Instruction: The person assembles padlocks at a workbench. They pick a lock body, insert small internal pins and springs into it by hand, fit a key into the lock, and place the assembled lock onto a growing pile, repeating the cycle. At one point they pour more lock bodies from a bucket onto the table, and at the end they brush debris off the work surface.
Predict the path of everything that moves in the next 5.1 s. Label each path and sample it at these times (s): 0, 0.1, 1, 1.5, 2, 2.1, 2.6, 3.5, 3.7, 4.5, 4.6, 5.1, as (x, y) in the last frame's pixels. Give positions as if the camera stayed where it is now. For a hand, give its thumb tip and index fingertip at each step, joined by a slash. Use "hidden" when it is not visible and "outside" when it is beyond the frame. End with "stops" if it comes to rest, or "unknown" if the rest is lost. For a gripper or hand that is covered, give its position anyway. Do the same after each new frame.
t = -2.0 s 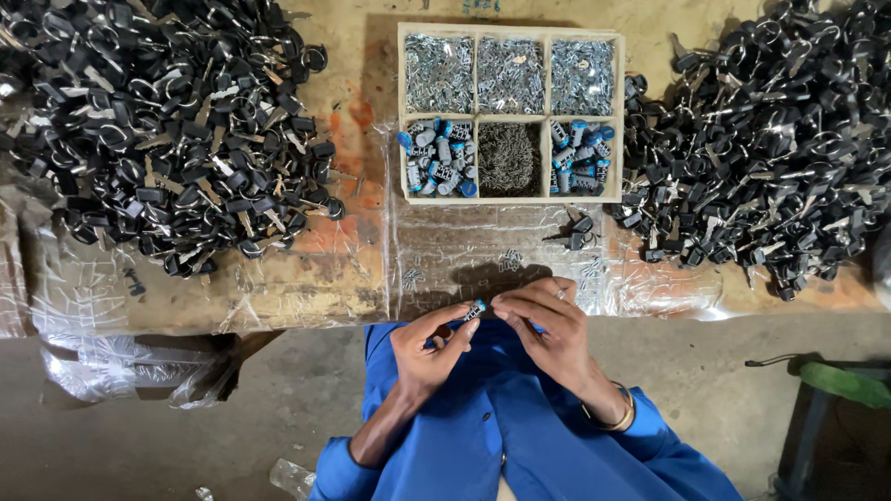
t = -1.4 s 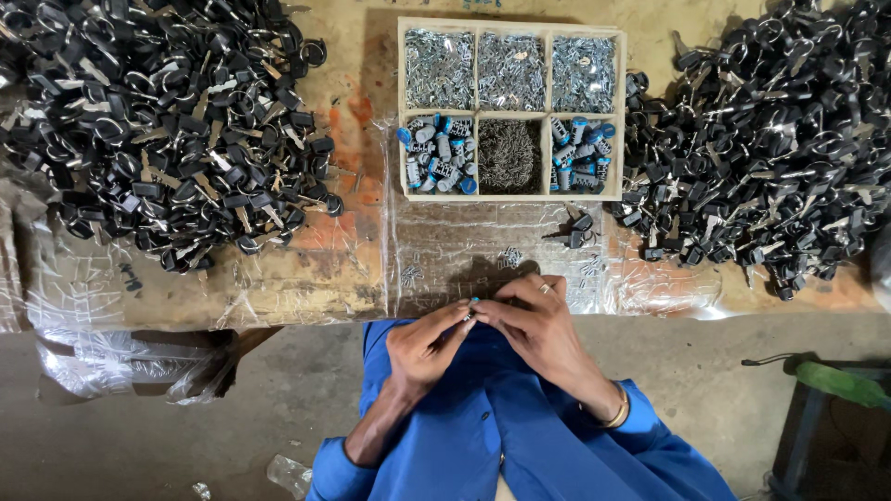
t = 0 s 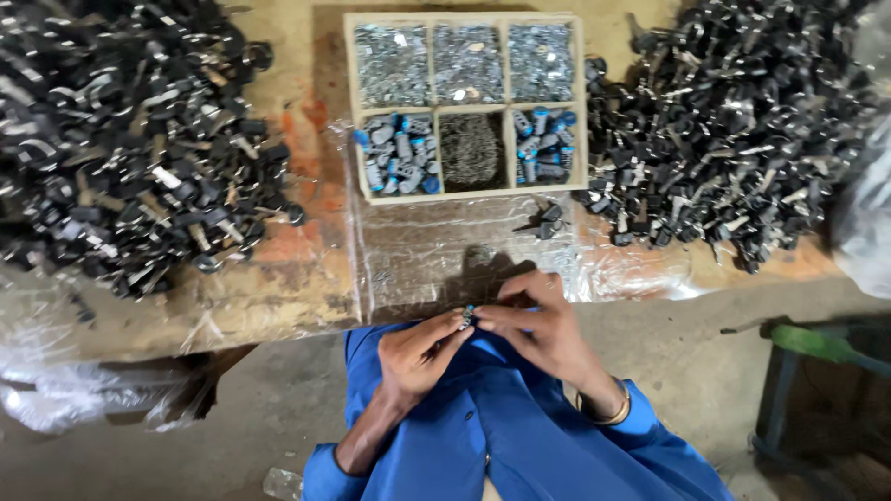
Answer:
grey lock cylinder with blue cap: (468, 317) (465, 314) (449, 304) (457, 300) (385, 298) (392, 299) (454, 300) (468, 310) stops
left hand: (463, 330)/(455, 317) (462, 330)/(453, 316) (452, 318)/(442, 304) (452, 321)/(446, 304) (390, 315)/(376, 304) (396, 314)/(383, 303) (453, 317)/(445, 300) (464, 327)/(456, 310) (457, 324)/(449, 304) stops
right hand: (491, 320)/(489, 304) (518, 299)/(522, 280) (475, 312)/(465, 299) (467, 311)/(470, 292) (410, 290)/(399, 264) (419, 298)/(420, 277) (482, 307)/(479, 299) (520, 302)/(527, 283) (537, 305)/(554, 281) (473, 313)/(490, 284) (473, 314)/(490, 284) (539, 287)/(551, 270)

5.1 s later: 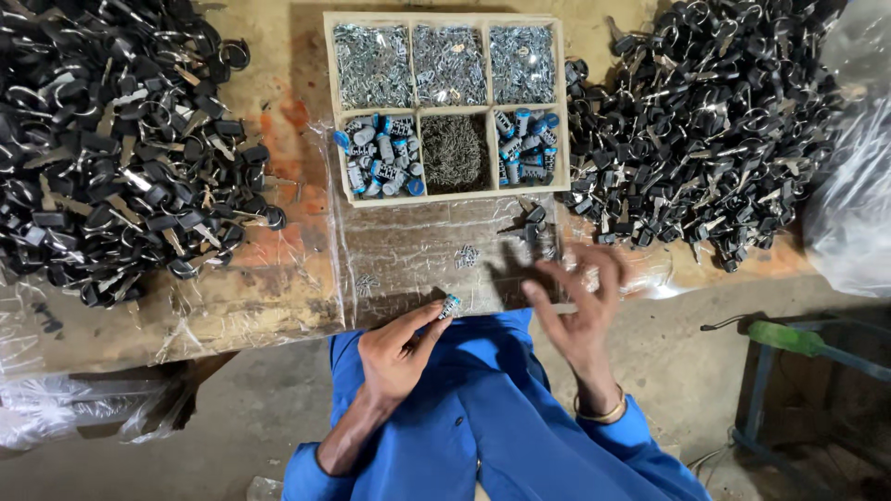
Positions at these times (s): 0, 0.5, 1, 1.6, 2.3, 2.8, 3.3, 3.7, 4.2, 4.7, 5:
pair of black-headed keys on a ring: (530, 221) (530, 221) (530, 221) (530, 221) (507, 272) (491, 307) (493, 320) hidden hidden hidden hidden
left hand: (444, 321)/(435, 306) (444, 322)/(434, 305) (443, 320)/(434, 306) (442, 324)/(440, 308) (453, 329)/(444, 315) (442, 318)/(436, 306) (450, 329)/(442, 317) (466, 338)/(452, 317) (460, 437)/(476, 412) outside (488, 234)/(521, 216)
right hand: (523, 288)/(535, 271) (504, 317)/(502, 310) (507, 318)/(508, 311) (456, 320)/(463, 301) (520, 249)/(529, 228) (487, 310)/(485, 294) (466, 333)/(462, 321) (551, 200)/(558, 178) (592, 196)/(603, 185) (610, 201)/(613, 189) (620, 201)/(621, 189)

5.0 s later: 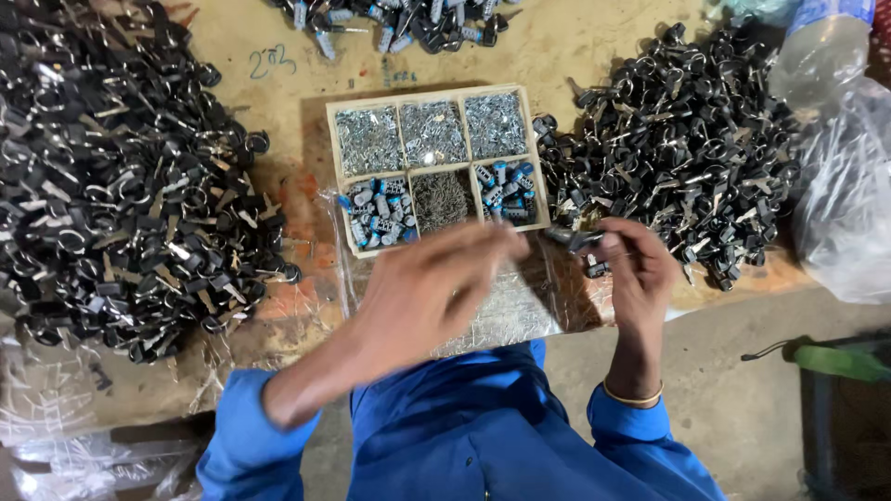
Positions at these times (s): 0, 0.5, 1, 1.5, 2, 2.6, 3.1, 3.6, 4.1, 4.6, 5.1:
grey lock cylinder with blue cap: hidden hidden (427, 184) (430, 208) (435, 209) (435, 219) (437, 219) (440, 218) (439, 219) (436, 227) (436, 214)
pair of black-headed keys on a ring: (582, 244) (528, 255) hidden hidden hidden hidden hidden hidden hidden hidden hidden
left hand: (476, 275)/(503, 257) (502, 209)/(503, 204) (437, 199)/(444, 163) (424, 224)/(423, 198) (430, 226)/(423, 207) (434, 232)/(427, 213) (436, 233)/(428, 214) (436, 235)/(429, 216) (435, 234)/(428, 216) (437, 236)/(428, 219) (428, 228)/(423, 208)
right hand: (606, 236)/(605, 224) (539, 251)/(541, 236) (488, 221)/(483, 204) (462, 204)/(459, 193) (460, 201)/(463, 190) (449, 213)/(435, 206) (456, 216)/(447, 210) (457, 211)/(441, 201) (458, 220)/(454, 212) (451, 229)/(438, 215) (458, 212)/(459, 200)

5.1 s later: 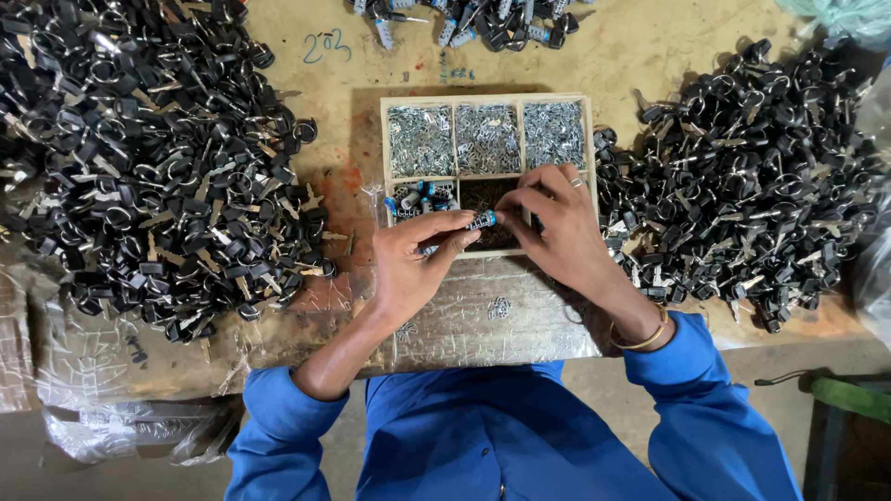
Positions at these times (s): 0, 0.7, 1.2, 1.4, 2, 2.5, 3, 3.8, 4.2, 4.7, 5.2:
right hand: (502, 219)/(505, 208) (501, 225)/(497, 213) (498, 229)/(492, 215) (498, 229)/(492, 215) (501, 227)/(496, 209) (508, 225)/(502, 211) (508, 213)/(504, 199) (498, 230)/(484, 221) (496, 233)/(483, 224) (499, 238)/(478, 218) (568, 268)/(572, 243)

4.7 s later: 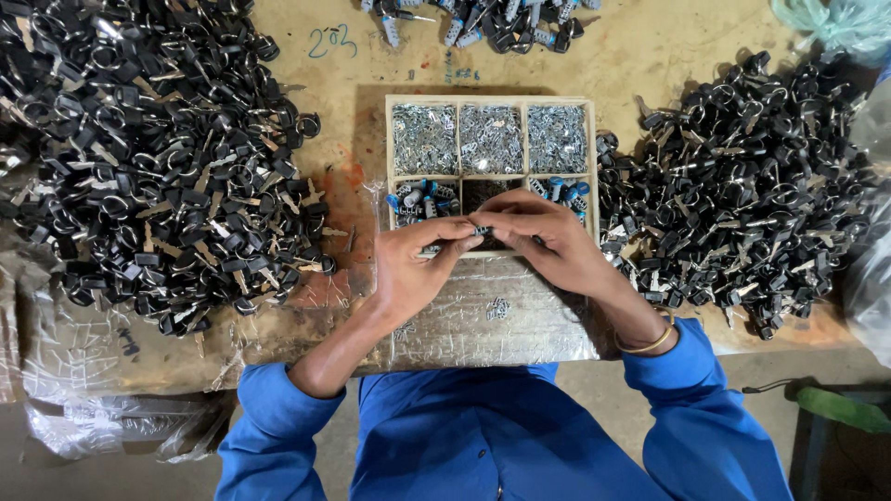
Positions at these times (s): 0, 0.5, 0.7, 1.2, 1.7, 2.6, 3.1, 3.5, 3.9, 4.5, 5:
grey lock cylinder with blue cap: (480, 231) (482, 222) (480, 223) (462, 315) (464, 377) (454, 360) (473, 353) stops
pair of black-headed keys on a ring: hidden hidden (564, 276) (559, 293) stops
left hand: (468, 238)/(467, 226) (468, 233)/(466, 222) (466, 236)/(464, 222) (451, 323)/(445, 318) (459, 386)/(454, 366) (449, 373)/(442, 358) (468, 371)/(462, 355) stops
right hand: (499, 239)/(478, 218) (566, 270)/(571, 246) (562, 290)/(581, 271) (551, 303)/(552, 278) (527, 332)/(532, 315) (501, 357)/(493, 342) (493, 360)/(501, 346) (483, 365)/(480, 349) (495, 375)/(492, 360) (481, 367)/(490, 356) (483, 363)/(486, 349)

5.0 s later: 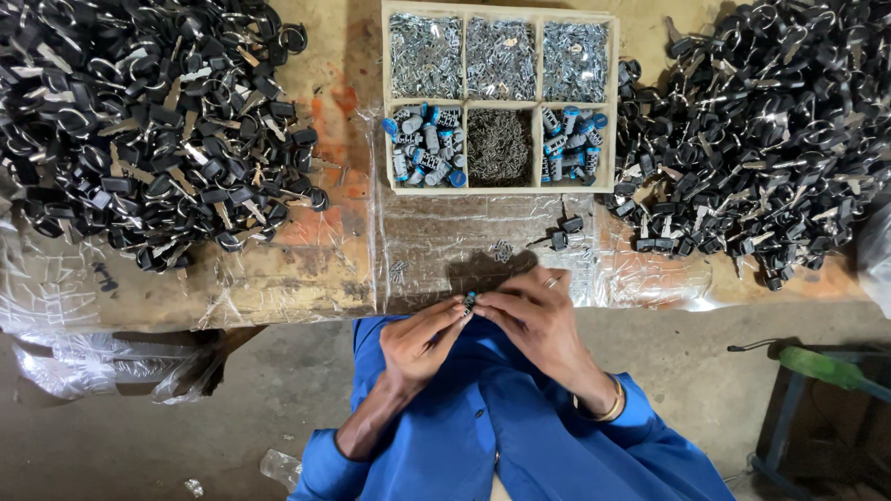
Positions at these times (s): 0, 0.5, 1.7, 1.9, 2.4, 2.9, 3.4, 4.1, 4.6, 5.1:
grey lock cylinder with blue cap: (468, 302) (460, 301) (463, 301) (466, 303) (473, 308) (470, 308) (472, 304) (439, 306) (429, 301) (467, 300)
left hand: (463, 316)/(457, 307) (457, 317)/(449, 304) (455, 317)/(450, 305) (455, 318)/(453, 308) (467, 322)/(459, 310) (463, 323)/(457, 308) (468, 319)/(459, 307) (435, 318)/(425, 310) (428, 315)/(416, 307) (463, 316)/(453, 304)
right hand: (480, 309)/(484, 295) (488, 319)/(502, 283) (473, 311)/(481, 298) (474, 311)/(481, 299) (569, 276)/(583, 259) (528, 319)/(551, 288) (503, 315)/(503, 307) (454, 309)/(450, 287) (464, 324)/(458, 308) (499, 303)/(497, 292)

